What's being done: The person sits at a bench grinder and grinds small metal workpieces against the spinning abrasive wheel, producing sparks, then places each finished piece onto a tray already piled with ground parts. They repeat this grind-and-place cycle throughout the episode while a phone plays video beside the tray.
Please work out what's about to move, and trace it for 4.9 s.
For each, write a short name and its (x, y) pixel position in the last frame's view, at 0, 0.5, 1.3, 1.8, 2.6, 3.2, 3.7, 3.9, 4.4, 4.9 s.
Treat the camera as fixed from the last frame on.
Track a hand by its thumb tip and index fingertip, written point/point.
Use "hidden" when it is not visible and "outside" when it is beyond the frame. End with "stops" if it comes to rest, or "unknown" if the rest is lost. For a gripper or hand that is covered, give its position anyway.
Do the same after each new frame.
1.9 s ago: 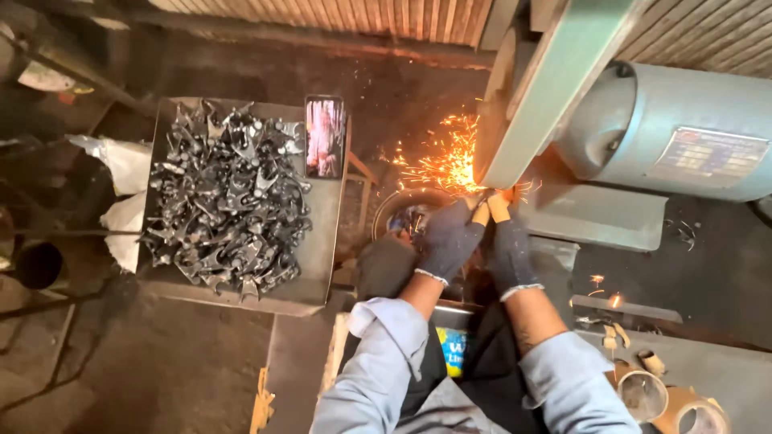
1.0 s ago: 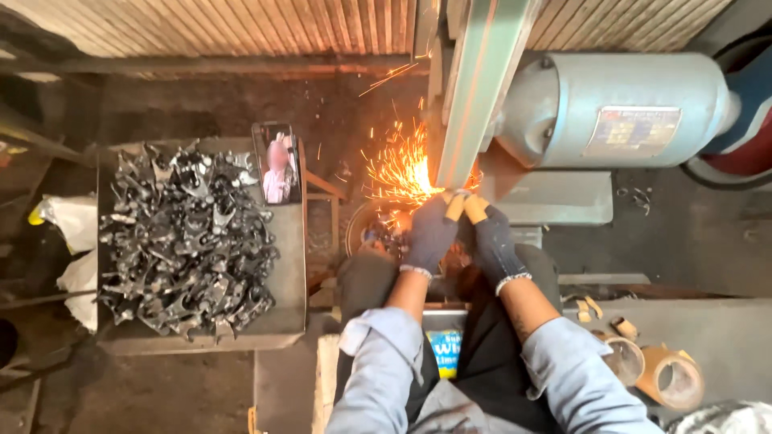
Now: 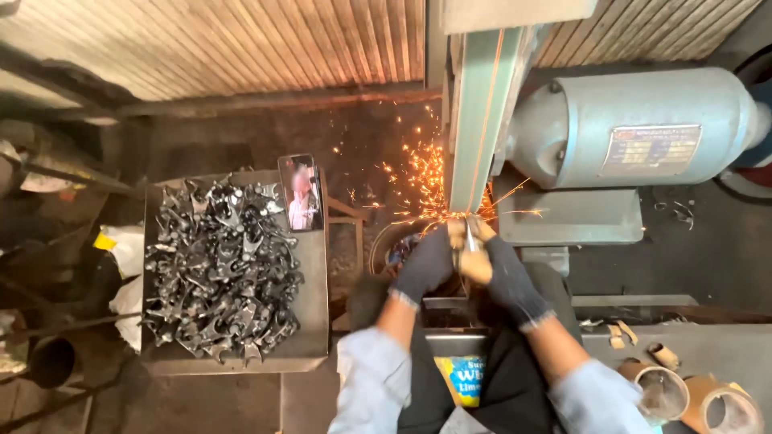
forked metal workpiece: (469, 234) (478, 264) (463, 243) (457, 221) hidden hidden hidden hidden hidden hidden
forked metal workpiece: hidden hidden hidden hidden hidden hidden hidden (408, 252) (463, 241) (473, 215)
left hand: (468, 250)/(477, 230) (483, 289)/(477, 245) (474, 285)/(476, 257) (455, 242)/(456, 237) (310, 248)/(312, 245) (292, 242)/(292, 237) (310, 250)/(313, 243) (396, 272)/(386, 250) (458, 251)/(446, 254) (459, 220)/(459, 212)
right hand: (464, 252)/(464, 226) (489, 283)/(474, 256) (467, 255)/(453, 253) (466, 225)/(456, 231) (466, 273)/(466, 259) (443, 328)/(443, 301) (432, 321)/(433, 294) (427, 282)/(422, 265) (471, 241)/(457, 251) (482, 224)/(479, 221)

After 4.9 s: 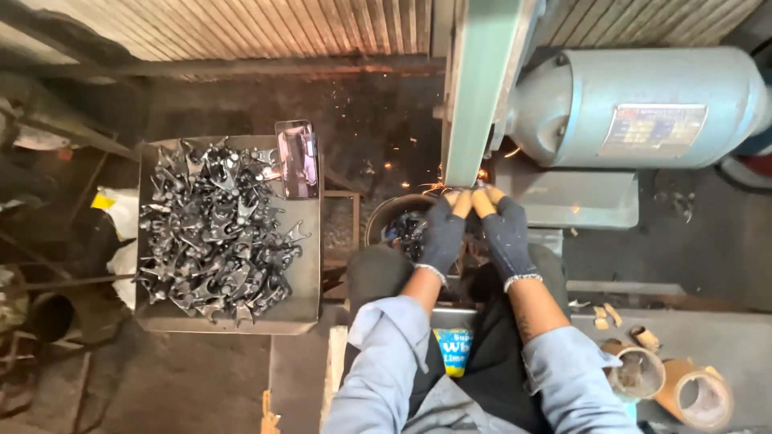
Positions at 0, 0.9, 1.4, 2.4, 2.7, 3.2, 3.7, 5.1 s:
forked metal workpiece: (470, 190) (465, 222) (456, 190) (450, 186) (483, 190) (466, 222) (465, 191) (472, 212)
left hand: (456, 194)/(457, 186) (461, 237)/(459, 231) (450, 211)/(449, 202) (451, 196)/(454, 190) (485, 197)/(486, 194) (467, 242)/(471, 215) (468, 203)/(473, 190) (480, 247)/(483, 224)
right hand: (478, 199)/(476, 196) (466, 223)/(479, 203) (455, 191)/(452, 200) (460, 191)/(453, 193) (495, 197)/(484, 193) (464, 240)/(464, 218) (450, 220)/(458, 209) (467, 217)/(458, 217)

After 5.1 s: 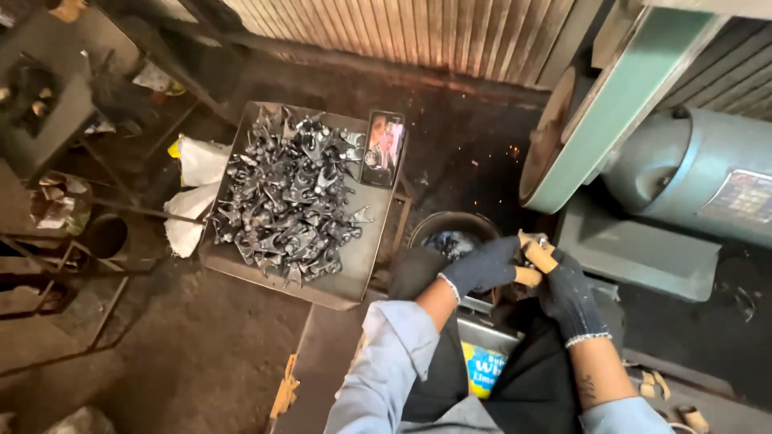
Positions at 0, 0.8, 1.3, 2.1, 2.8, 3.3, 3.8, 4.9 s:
forked metal workpiece: (537, 244) (558, 227) hidden hidden hidden hidden hidden hidden
forked metal workpiece: (359, 217) (359, 217) (398, 224) (470, 237) (528, 223) (547, 218) (540, 242) (536, 220)
left hand: (537, 280)/(544, 258) (550, 246)/(552, 255) (390, 207)/(391, 207) (468, 236)/(463, 236) (520, 233)/(520, 227) (536, 228)/(542, 224) (525, 256)/(520, 251) (532, 229)/(540, 224)
right hand: (532, 247)/(520, 244) (570, 229)/(561, 228) (534, 255)/(537, 244) (489, 253)/(480, 245) (529, 230)/(515, 232) (551, 227)/(544, 224) (538, 245)/(560, 225) (545, 226)/(537, 218)

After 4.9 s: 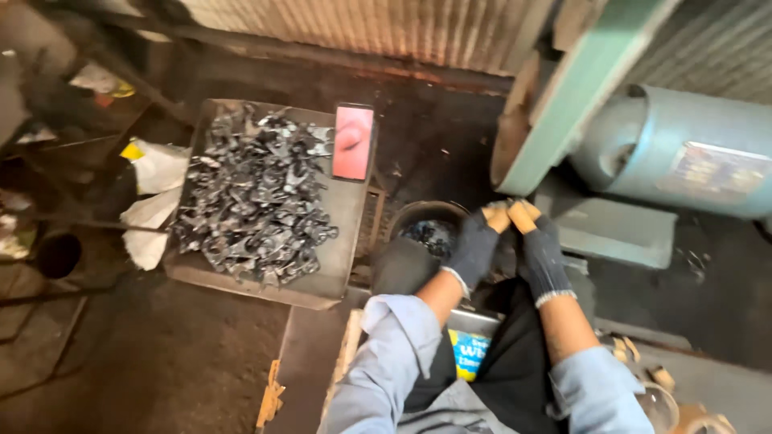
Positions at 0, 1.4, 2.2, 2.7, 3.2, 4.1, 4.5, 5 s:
forked metal workpiece: (508, 204) (501, 207) (517, 231) (509, 219) (505, 204) hidden hidden hidden
forked metal workpiece: (327, 233) (327, 233) (327, 233) (327, 233) (327, 233) (327, 233) (393, 240) (488, 250)
left hand: (504, 213)/(511, 207) (505, 216)/(516, 213) (518, 259)/(524, 246) (508, 238)/(515, 222) (492, 229)/(497, 224) (438, 225)/(441, 216) (359, 219)/(359, 205) (491, 256)/(482, 258)
right hand: (516, 209)/(508, 202) (497, 224)/(496, 223) (509, 263)/(501, 231) (501, 235)/(501, 212) (504, 211)/(495, 211) (533, 220)/(528, 217) (443, 280)/(447, 257) (503, 249)/(486, 246)

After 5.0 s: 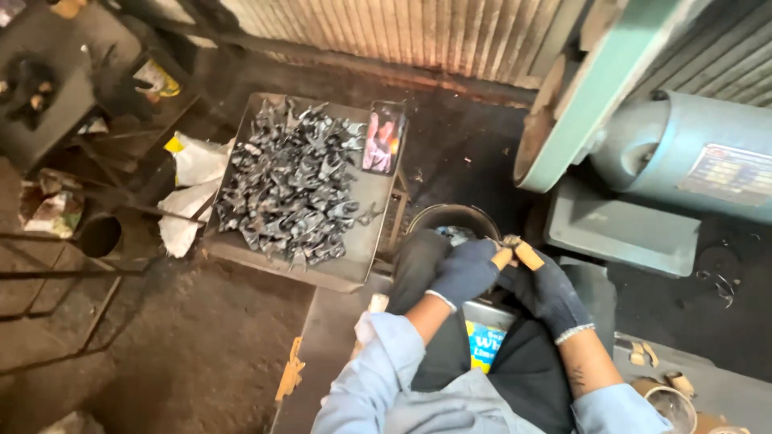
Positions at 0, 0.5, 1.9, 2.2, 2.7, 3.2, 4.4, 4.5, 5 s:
forked metal workpiece: (509, 246) (513, 205) (530, 214) (516, 201) (528, 202) (522, 200) (530, 214) (526, 206) (508, 259)
left hand: (511, 252)/(502, 256) (514, 212)/(506, 214) (519, 233)/(522, 221) (510, 220)/(503, 218) (513, 221)/(511, 211) (518, 210)/(524, 208) (533, 222)/(547, 214) (528, 220)/(539, 211) (474, 230)/(477, 201)
right hand: (523, 246)/(507, 243) (522, 205)/(505, 203) (530, 218)/(522, 211) (521, 202)/(511, 211) (539, 203)/(519, 199) (526, 205)/(516, 209) (526, 226)/(527, 207) (525, 217)/(512, 216) (509, 260)/(497, 262)

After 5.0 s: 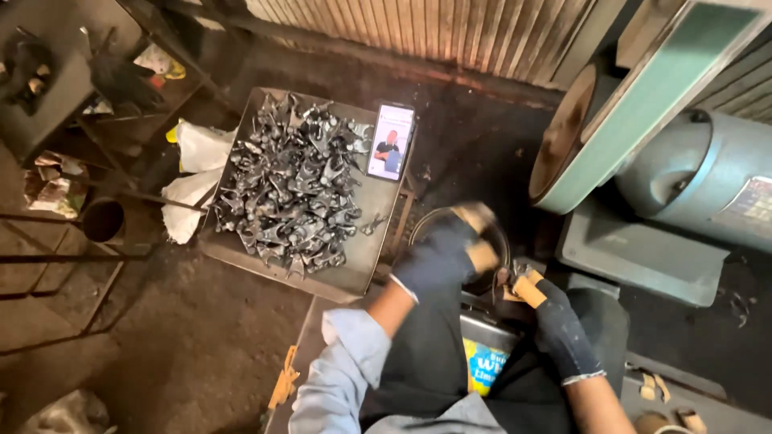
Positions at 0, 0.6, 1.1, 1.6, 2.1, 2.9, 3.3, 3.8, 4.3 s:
forked metal workpiece: (516, 277) (519, 268) (543, 264) (537, 222) (544, 228) (560, 218) hidden hidden hidden
forked metal workpiece: (369, 225) (369, 225) (369, 225) (369, 225) (369, 225) (369, 225) (423, 240) (503, 262) (532, 259)
left hand: (482, 245)/(487, 214) (514, 293)/(512, 241) (536, 293)/(538, 268) (540, 241)/(546, 233) (536, 245)/(539, 231) (577, 228)/(578, 237) (386, 215)/(385, 211) (516, 273)/(507, 241) (527, 252)/(512, 254)
right hand: (517, 278)/(504, 278) (533, 276)/(513, 266) (556, 294)/(540, 260) (534, 236)/(525, 243) (543, 234)/(534, 228) (579, 216)/(568, 212) (529, 273)/(527, 261) (521, 261)/(518, 243) (543, 256)/(529, 255)

